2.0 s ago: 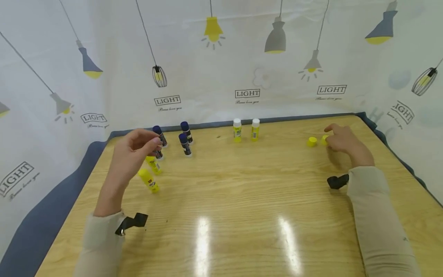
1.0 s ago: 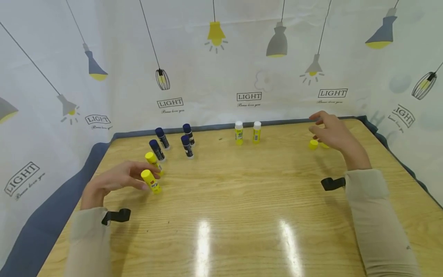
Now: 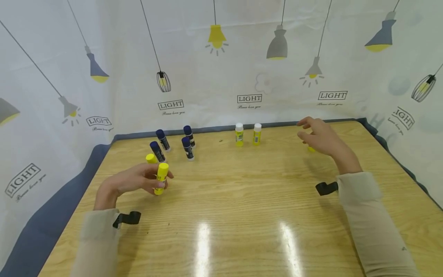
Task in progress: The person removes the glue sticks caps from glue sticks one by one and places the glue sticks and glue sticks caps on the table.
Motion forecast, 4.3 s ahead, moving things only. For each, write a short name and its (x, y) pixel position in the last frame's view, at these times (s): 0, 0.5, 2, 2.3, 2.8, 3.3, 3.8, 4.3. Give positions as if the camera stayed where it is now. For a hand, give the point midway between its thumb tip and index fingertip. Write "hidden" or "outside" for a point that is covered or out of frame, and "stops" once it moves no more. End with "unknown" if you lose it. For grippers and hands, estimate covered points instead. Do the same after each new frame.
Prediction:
yellow glue stick: (161, 182) (174, 171) (226, 157) (231, 158) (235, 161) stops
yellow glue stick cap: (163, 168) (180, 157) (235, 147) (238, 149) (245, 151) stops
left hand: (172, 179) (184, 170) (234, 160) (237, 161) (241, 161) stops
right hand: (292, 129) (287, 131) (255, 145) (245, 148) (240, 154) stops

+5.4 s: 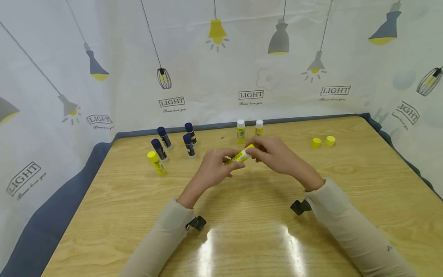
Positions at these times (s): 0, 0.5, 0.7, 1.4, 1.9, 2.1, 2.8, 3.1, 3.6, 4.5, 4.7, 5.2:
yellow glue stick: (239, 157) (239, 158) (239, 157) (238, 157) (238, 157) (238, 157) (237, 155) (236, 154) (235, 156) (251, 157) (256, 150) (266, 148)
yellow glue stick cap: (250, 148) (249, 147) (250, 147) (250, 147) (250, 146) (251, 146) (254, 144) (258, 141) (264, 139) (285, 134) (287, 135) (293, 136)
left hand: (244, 158) (243, 158) (243, 158) (243, 159) (242, 158) (242, 158) (240, 157) (239, 157) (239, 158) (254, 155) (259, 148) (267, 148)
right hand: (244, 151) (244, 150) (245, 149) (244, 149) (245, 148) (246, 147) (250, 143) (253, 142) (259, 140) (278, 136) (281, 135) (288, 135)

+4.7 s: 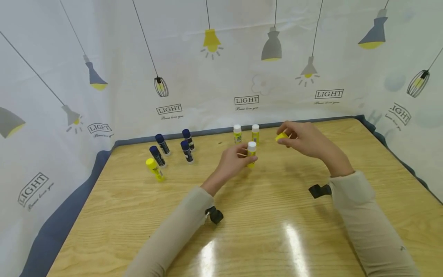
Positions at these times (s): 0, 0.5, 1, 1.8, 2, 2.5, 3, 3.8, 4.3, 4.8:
yellow glue stick: (252, 154) (262, 152) stops
yellow glue stick cap: (281, 138) (287, 139) (292, 138) (312, 146) (313, 149) (316, 154) stops
yellow glue stick cap: (150, 163) (150, 163) (150, 163) (150, 163) (150, 163) (150, 163) (150, 163) (150, 163) (151, 163) (159, 158)
left hand: (255, 152) (263, 151) (264, 150) (254, 153) (247, 156) (215, 154) (189, 146) (153, 151) (163, 168) (170, 162)
right hand: (275, 138) (282, 139) (288, 139) (305, 145) (307, 148) (312, 152) (313, 155) (305, 145) (295, 142) (290, 144)

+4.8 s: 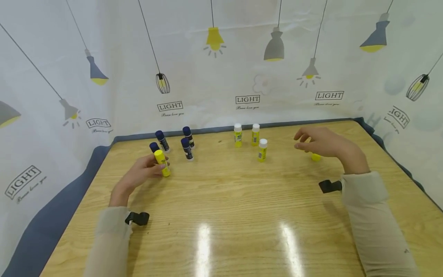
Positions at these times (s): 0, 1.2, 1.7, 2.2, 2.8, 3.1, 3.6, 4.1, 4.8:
yellow glue stick: (164, 166) (205, 169) (217, 169) (231, 166) (237, 163) stops
yellow glue stick cap: (159, 155) (209, 155) (223, 157) (238, 155) (244, 154) (247, 156) stops
left hand: (170, 160) (212, 163) (224, 165) (238, 163) (244, 163) stops
right hand: (291, 144) (274, 145) (260, 151) (253, 152) (246, 153) (245, 155) (244, 161) stops

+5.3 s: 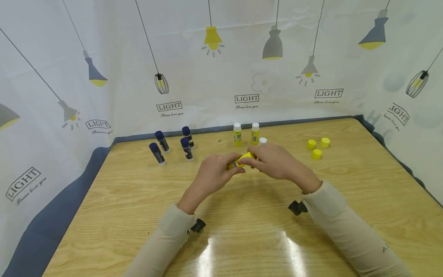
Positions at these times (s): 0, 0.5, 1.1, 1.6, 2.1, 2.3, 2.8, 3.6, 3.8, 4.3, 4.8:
yellow glue stick cap: (247, 156) (247, 156) (247, 156) (246, 156) (246, 157) (246, 158) (247, 159) (249, 157) (250, 156) (257, 148) (261, 146)
left hand: (244, 164) (243, 165) (243, 164) (243, 165) (243, 165) (243, 167) (243, 167) (243, 168) (243, 167) (243, 164) (239, 153)
right hand: (246, 162) (245, 162) (245, 162) (246, 162) (244, 163) (244, 163) (244, 163) (246, 161) (246, 159) (254, 150) (259, 149)

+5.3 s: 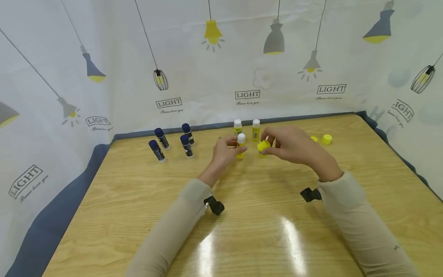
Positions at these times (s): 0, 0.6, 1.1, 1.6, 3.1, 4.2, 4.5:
yellow glue stick cap: (263, 145) (265, 144) (263, 144) (275, 137) (333, 144) (333, 147) (334, 148)
left hand: (244, 143) (246, 143) (244, 144) (226, 150) (152, 139) (163, 148) (164, 148)
right hand: (260, 148) (262, 147) (261, 145) (273, 137) (327, 143) (329, 147) (331, 146)

